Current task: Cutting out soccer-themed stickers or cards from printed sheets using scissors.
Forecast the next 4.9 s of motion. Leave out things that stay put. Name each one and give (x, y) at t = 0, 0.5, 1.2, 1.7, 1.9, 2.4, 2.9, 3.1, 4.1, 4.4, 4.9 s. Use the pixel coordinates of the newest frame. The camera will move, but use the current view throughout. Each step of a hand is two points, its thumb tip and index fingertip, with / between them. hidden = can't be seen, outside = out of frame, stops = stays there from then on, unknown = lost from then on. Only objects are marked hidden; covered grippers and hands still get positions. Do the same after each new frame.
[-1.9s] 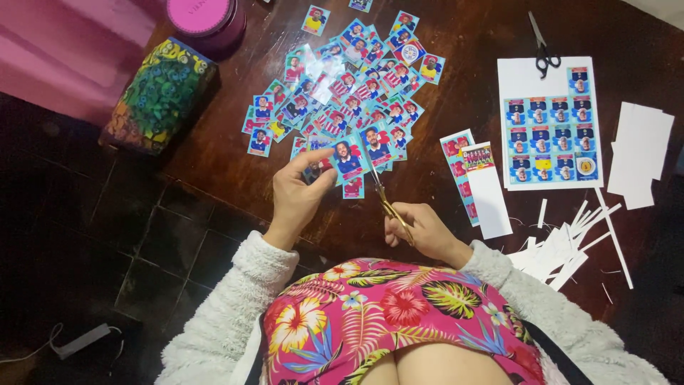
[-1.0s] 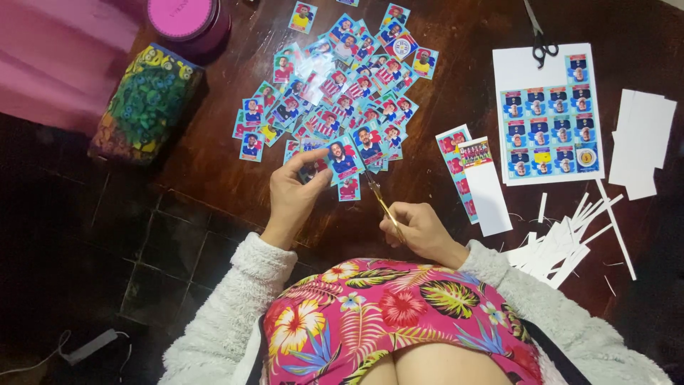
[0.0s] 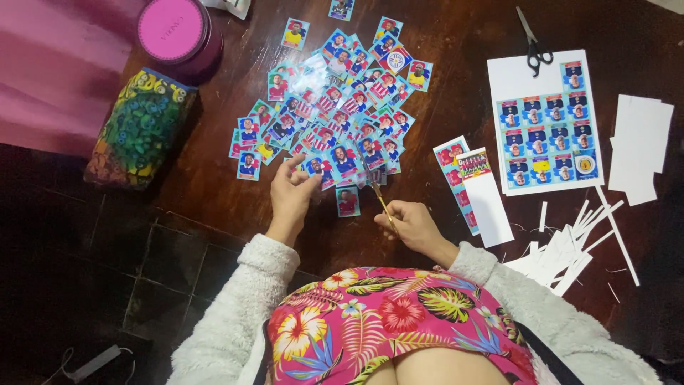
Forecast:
gold-handled scissors: (378, 194) (364, 202) (365, 202) (357, 198) (351, 196) (360, 143) (416, 152) (458, 185) (471, 222) (467, 219) (522, 194)
blue player sticker: (344, 161) (333, 149) (350, 155) (338, 151) (333, 149) (352, 87) (354, 60) (354, 60) (354, 60) (354, 60) hidden
blue player sticker: (318, 171) (305, 167) (322, 170) (312, 167) (306, 165) (324, 95) (289, 56) (306, 55) stops
blue player sticker: hidden hidden hidden hidden hidden hidden hidden hidden (324, 168) (336, 191) (336, 191)
blue player sticker: hidden hidden hidden hidden hidden hidden hidden hidden (311, 161) (299, 186) (302, 145)
left hand: (318, 176)/(303, 154) (307, 171)/(293, 150) (324, 173)/(312, 151) (315, 172)/(303, 151) (310, 168)/(300, 146) (325, 102)/(315, 82) (302, 71)/(286, 53) (349, 116)/(339, 98) (304, 155)/(301, 148) (299, 179)/(290, 166) (291, 143)/(285, 132)
right hand: (377, 217)/(384, 225) (377, 242)/(382, 244) (374, 231)/(379, 239) (365, 228)/(373, 235) (359, 223)/(368, 230) (354, 156)/(360, 166) (411, 168)/(410, 178) (450, 209)/(448, 221) (464, 251)/(463, 262) (461, 250)/(461, 258) (494, 218)/(526, 215)

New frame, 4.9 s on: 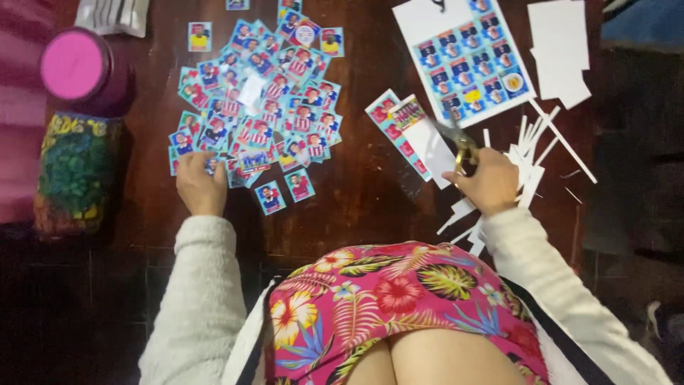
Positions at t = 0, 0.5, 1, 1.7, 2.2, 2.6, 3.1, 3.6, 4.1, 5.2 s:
gold-handled scissors: (462, 147) (446, 147) (448, 180) (578, 149) (547, 194) (498, 223) (496, 218) (500, 221) (504, 221) (494, 217)
team photo sticker: (407, 112) (391, 116) (404, 91) (492, 172) (483, 149) (487, 151) (490, 154) (491, 157) stops
blank white paper piece: (433, 153) (417, 158) (403, 167) (390, 181) (395, 144) (396, 153) (397, 154) (399, 158) (406, 157) (409, 159)
left hand: (224, 166)/(214, 159) (285, 206)/(278, 198) (396, 155)/(394, 134) (377, 188)/(397, 169) (479, 171)/(488, 163) (482, 171)/(489, 165) (486, 175)/(492, 167) (487, 177)/(496, 170) (493, 179)/(501, 171) (496, 181)/(501, 173)
right hand: (443, 178)/(472, 167) (437, 175)/(452, 169) (421, 213)/(435, 205) (515, 195)/(523, 197) (513, 229)/(511, 230) (492, 267)/(474, 259) (490, 266)/(473, 256) (493, 269)/(476, 259) (499, 271)/(480, 262) (474, 260)/(475, 267)

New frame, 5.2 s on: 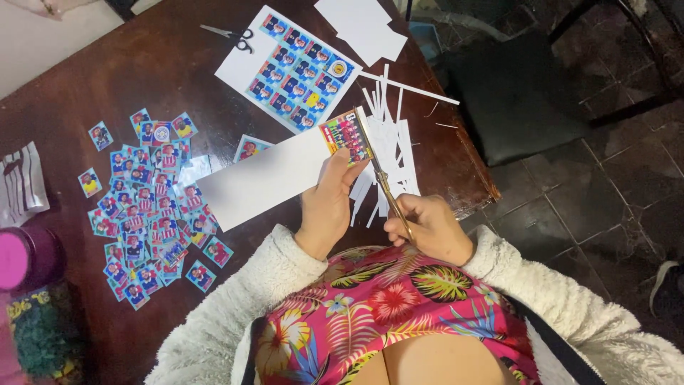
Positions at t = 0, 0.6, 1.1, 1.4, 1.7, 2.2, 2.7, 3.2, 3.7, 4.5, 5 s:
gold-handled scissors: (383, 180) (410, 163) (404, 130) (418, 106) (381, 192) (350, 199) stops
team photo sticker: (345, 137) (361, 148) (368, 219) (342, 182) (283, 156) (295, 178) stops
blank white paper piece: (265, 179) (275, 163) (327, 146) (373, 102) (289, 88) (318, 122) (326, 129) (327, 130) (329, 130) (325, 128) (319, 127)
left hand: (343, 155)/(346, 146) (355, 161)/(359, 149) (353, 221)/(363, 192) (332, 180)/(329, 178) (274, 147)/(274, 148) (288, 170)/(280, 175) (295, 173)/(283, 180) (296, 174)/(288, 181) (297, 175)/(289, 181) (294, 174)/(285, 182) (294, 174)/(283, 182)
right hand: (386, 224)/(395, 229) (403, 210)/(408, 215) (391, 192)/(399, 181) (376, 169)/(388, 160) (389, 221)/(396, 214) (374, 244)/(381, 236) (372, 249)/(381, 241) (371, 248)/(381, 239) (372, 248)/(382, 241) (371, 247)/(384, 243) (369, 243)/(382, 241)

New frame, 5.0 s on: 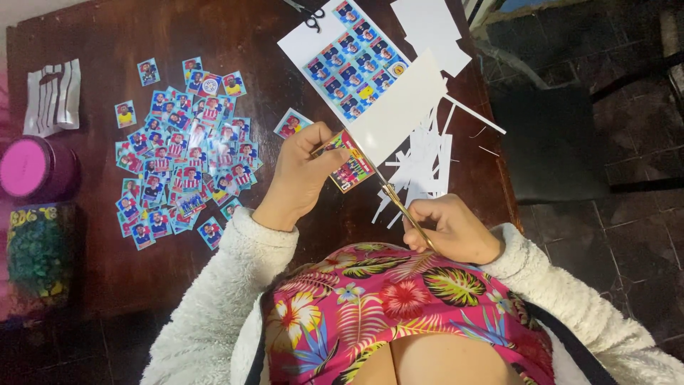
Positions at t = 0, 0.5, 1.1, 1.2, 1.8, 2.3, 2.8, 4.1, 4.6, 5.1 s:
gold-handled scissors: (390, 191) (390, 193) (393, 124) (393, 110) (399, 96) (414, 125) (416, 170) (413, 183) stops
team photo sticker: (346, 161) (346, 160) (359, 98) (359, 83) (364, 68) (363, 78) (371, 134) (372, 146) stops
blank white paper piece: (398, 107) (402, 105) (406, 54) (395, 48) (398, 34) (389, 31) stops
left hand: (345, 152)/(333, 158) (346, 153)/(331, 158) (356, 89)/(347, 89) (357, 74)/(349, 73) (362, 57)/(355, 59) (354, 80)/(354, 76) (369, 142)/(354, 147) (370, 153)/(361, 155) (369, 153)/(359, 156) (368, 153)/(362, 151)
right hand: (402, 237)/(415, 239) (401, 236)/(417, 236) (400, 157)/(409, 165) (398, 137)/(407, 145) (391, 107)/(399, 116) (409, 154)/(409, 158) (424, 224)/(419, 220) (427, 245)/(423, 229) (427, 244)/(425, 231) (422, 243)/(425, 235)

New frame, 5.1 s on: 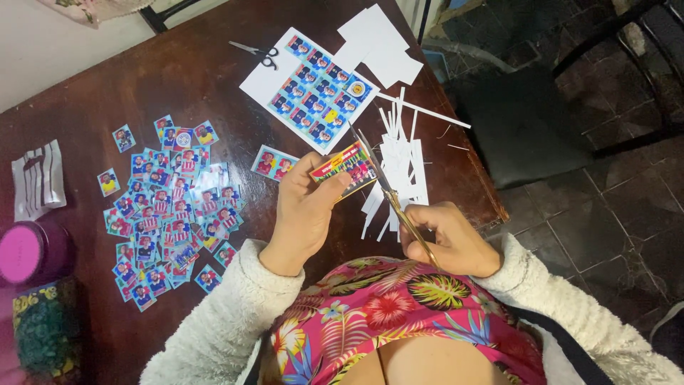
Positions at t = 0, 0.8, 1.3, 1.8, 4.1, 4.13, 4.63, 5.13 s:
gold-handled scissors: (390, 197) (393, 197) (402, 198) (430, 204) hidden hidden (346, 131) (318, 221)
team photo sticker: (345, 171) (348, 172) (358, 171) (307, 225) (85, 234) stops
strip of four red player stickers: (276, 165) (276, 165) (276, 165) (276, 165) (264, 157) (266, 159) (245, 204) (174, 254)
left hand: (344, 177)/(337, 176) (346, 176)/(335, 181) (354, 178)/(347, 179) (305, 227)/(306, 219) (288, 159)/(275, 133) (288, 160)/(277, 133) (302, 213)/(306, 195) (251, 209)/(244, 187)
right hand: (408, 255)/(413, 245) (400, 253)/(417, 249) (407, 248)/(422, 248) (432, 237)/(428, 237) unknown

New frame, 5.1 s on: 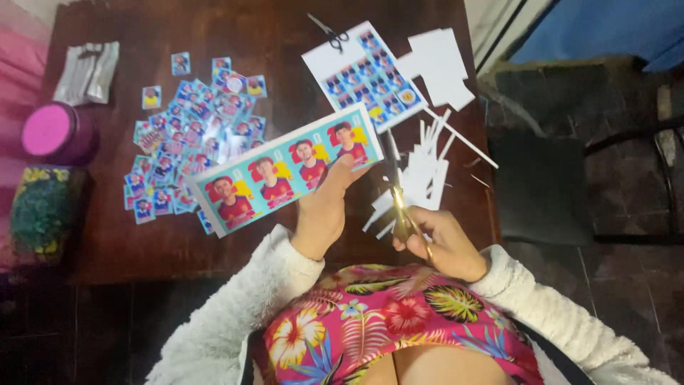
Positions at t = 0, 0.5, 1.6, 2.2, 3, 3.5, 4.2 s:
gold-handled scissors: (398, 198) (424, 208) (426, 210) (425, 205) (442, 217) (438, 212) (435, 209)
strip of four red player stickers: (289, 171) (327, 181) (332, 187) (342, 184) (356, 188) stops
left hand: (347, 163)/(344, 141) (385, 176)/(388, 156) (390, 179)/(396, 162) (392, 178)/(396, 156) (408, 187)/(410, 163) (409, 189)/(412, 166) (409, 186)/(411, 160)
right hand: (411, 242)/(402, 239) (435, 259)/(428, 254) (428, 262)/(432, 259) (425, 255)/(436, 258) (444, 271)/(441, 264) (432, 272)/(444, 263) (426, 261)/(441, 263)

